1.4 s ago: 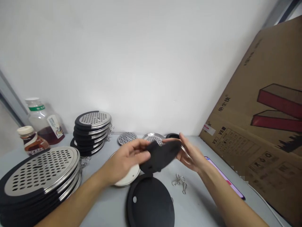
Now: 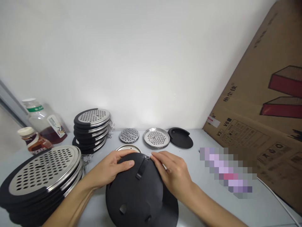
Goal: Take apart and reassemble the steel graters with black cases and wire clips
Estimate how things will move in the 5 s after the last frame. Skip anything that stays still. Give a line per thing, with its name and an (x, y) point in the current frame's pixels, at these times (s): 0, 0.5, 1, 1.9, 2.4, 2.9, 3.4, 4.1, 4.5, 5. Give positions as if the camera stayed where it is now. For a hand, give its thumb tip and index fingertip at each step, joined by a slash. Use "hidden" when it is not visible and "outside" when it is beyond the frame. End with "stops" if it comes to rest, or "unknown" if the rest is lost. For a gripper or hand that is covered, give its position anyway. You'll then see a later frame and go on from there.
round black case: (135, 189) (138, 186) (143, 185) (194, 136) (182, 136) stops
round black case: (170, 212) (170, 212) (170, 212) (170, 212) (170, 212) (161, 201) (139, 187) (133, 199) (136, 198) (139, 193)
wire clip: (148, 157) (148, 153) (150, 153) (183, 171) hidden hidden hidden hidden hidden hidden
wire clip: (176, 193) (176, 193) (176, 193) (176, 193) (176, 193) (162, 175) (147, 155) (146, 166) (144, 163) (144, 158)
left hand: (137, 161)/(144, 154) (139, 158)/(143, 150) (143, 161)/(145, 151) (195, 145)/(206, 147) (185, 185)/(186, 172) (167, 204)/(174, 199) (141, 157)/(143, 156) (140, 163)/(144, 163) (140, 163)/(145, 159) (139, 158)/(143, 156)
right hand: (155, 160)/(149, 156) (153, 153)/(149, 152) (152, 152)/(147, 152) (188, 171)/(183, 169) (190, 167)/(187, 168) (163, 143)/(159, 151) (151, 150)/(151, 157) (151, 165)/(143, 164) (152, 166)/(145, 160) (150, 157)/(146, 155)

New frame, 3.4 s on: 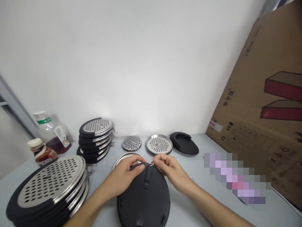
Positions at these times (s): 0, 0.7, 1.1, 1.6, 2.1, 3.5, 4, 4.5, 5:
round black case: (143, 197) (139, 211) (142, 210) (145, 205) (135, 169) (206, 142) stops
wire clip: (151, 164) (150, 175) (148, 172) (148, 166) (183, 150) (185, 186) hidden hidden hidden
round black case: (26, 212) (26, 212) (26, 212) (26, 212) (26, 212) (26, 212) (82, 197) (126, 185) (165, 206)
perforated steel grater lid: (51, 179) (51, 179) (51, 179) (51, 179) (51, 179) (51, 179) (100, 172) (140, 166) (182, 158)
left hand: (145, 166)/(147, 165) (144, 172)/(148, 172) (144, 172)/(149, 168) (143, 167)/(147, 164) (129, 149)/(125, 148) (80, 186)/(78, 162) unknown
right hand: (154, 159)/(155, 166) (155, 174)/(148, 173) (156, 175)/(149, 169) (154, 165)/(149, 164) (186, 150)/(185, 155) (186, 180)/(186, 184) (172, 152)/(170, 154) (161, 155)/(155, 141) (185, 150)/(179, 143)

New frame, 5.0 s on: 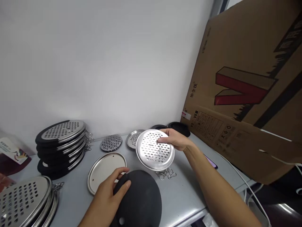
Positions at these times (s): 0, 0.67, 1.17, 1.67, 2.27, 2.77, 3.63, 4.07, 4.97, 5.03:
round black case: (139, 199) (125, 211) stops
perforated steel grater lid: (155, 149) (145, 151) (136, 151) (136, 143) (131, 141) (123, 143) stops
red and gold metal tray: hidden (136, 156) (110, 148) (95, 156) (96, 179) (97, 178) (96, 179) (95, 182) (89, 183) (89, 183)
small perforated steel disc: hidden hidden (141, 154) (109, 152) (113, 171) (115, 171) (116, 169) (116, 167) (111, 144) (111, 143)
left hand: (130, 178)/(129, 171) (148, 166)/(135, 139) (123, 152)/(124, 138) (100, 148)/(98, 140) (106, 168)/(108, 154) (113, 178)/(113, 162) (113, 180)/(117, 157) (113, 180)/(115, 158) (100, 152)/(103, 144) (84, 161)/(85, 151)
right hand: (158, 141)/(154, 136) (142, 141)/(138, 142) (150, 135)/(134, 140) (150, 132)/(146, 131) (145, 139)/(148, 131) (128, 166)/(122, 163) (129, 171)/(119, 168) (132, 170)/(120, 169) (133, 165)/(127, 161) (134, 164)/(128, 160)

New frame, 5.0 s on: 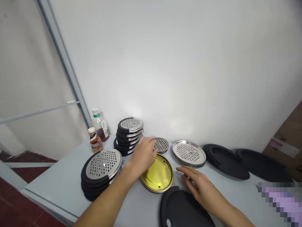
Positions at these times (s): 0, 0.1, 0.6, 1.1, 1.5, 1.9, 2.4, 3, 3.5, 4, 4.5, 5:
round black case: (90, 180) (90, 180) (104, 174) (120, 168) (186, 202) (197, 215) (195, 212) stops
perforated steel grater lid: (104, 163) (104, 163) (118, 157) (133, 150) (202, 176) (225, 155) (229, 169) (221, 178) (203, 157) (190, 149) stops
dark red metal tray with silver inside: hidden hidden hidden hidden hidden (230, 158) (211, 172) (200, 169) (158, 143) (156, 169) (159, 171) (158, 171)
small perforated lilac-white disc: hidden hidden hidden hidden hidden hidden hidden hidden (158, 142) (156, 168) (159, 169) (158, 170)
left hand: (155, 148)/(157, 142) (144, 150)/(144, 142) unknown
right hand: (184, 175)/(175, 168) (184, 174)/(177, 167) (188, 166)/(182, 161) (195, 158)/(189, 152) (210, 161)/(202, 157) (227, 146)/(222, 148) (218, 161)/(188, 154) (218, 156)/(198, 154) (218, 147)/(207, 146) (197, 147)/(203, 139) (179, 170)/(173, 162) (173, 178)/(168, 179)

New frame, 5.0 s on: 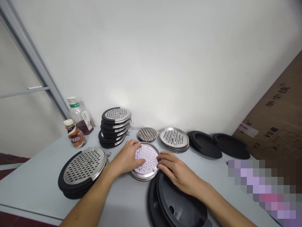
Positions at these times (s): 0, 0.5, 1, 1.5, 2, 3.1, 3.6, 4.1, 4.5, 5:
dark red metal tray with silver inside: (146, 161) (145, 161) (148, 162) (147, 162) (145, 171) (143, 161) stops
small perforated lilac-white disc: (146, 160) (145, 159) (148, 161) (147, 161) (149, 159) (148, 132) stops
round black case: (68, 185) (68, 185) (68, 185) (68, 185) (68, 185) (66, 189) (68, 186) (129, 182) (183, 179) (186, 183)
slotted steel grater lid: (84, 165) (84, 165) (84, 165) (84, 165) (84, 165) (84, 166) (82, 166) (142, 159) (190, 154) (218, 138)
left hand: (144, 160)/(144, 147) (143, 159)/(147, 148) (147, 172)/(150, 152) (147, 171)/(150, 151) (148, 171)/(151, 150) (79, 155)/(76, 159) (82, 154)/(79, 160) unknown
right hand: (160, 166)/(155, 168) (162, 162)/(157, 159) (163, 164)/(156, 155) (166, 165)/(157, 162) (163, 167)/(157, 157) (173, 158)/(170, 152) (176, 153)/(172, 149) (186, 142)/(180, 139) (200, 145)/(191, 140) (209, 136)/(207, 136)

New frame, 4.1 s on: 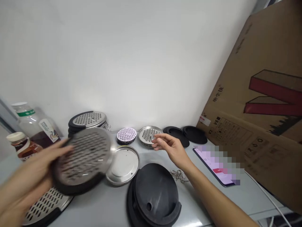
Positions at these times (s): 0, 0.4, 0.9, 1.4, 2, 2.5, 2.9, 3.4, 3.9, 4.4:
round black case: (105, 192) (155, 174) (161, 177) (164, 178) stops
slotted steel grater lid: (120, 163) (163, 149) (184, 131) (167, 151) (170, 155) (160, 150) (164, 141) (166, 138) (161, 140) (156, 143)
plain steel tray: hidden hidden (181, 131) (156, 155) (146, 163) (117, 141) (110, 136) (119, 165) stops
small slotted steel disc: hidden hidden hidden hidden hidden (153, 152) (161, 141) (164, 138) (160, 141) (153, 143)
right hand: (158, 139)/(154, 137) (169, 139)/(164, 136) (177, 130)/(175, 131) (161, 143)/(151, 140) (174, 148)/(157, 149) (175, 138)/(160, 137) (178, 131)/(165, 130) (176, 129)/(169, 127) (172, 131)/(165, 129) (168, 132)/(160, 130)

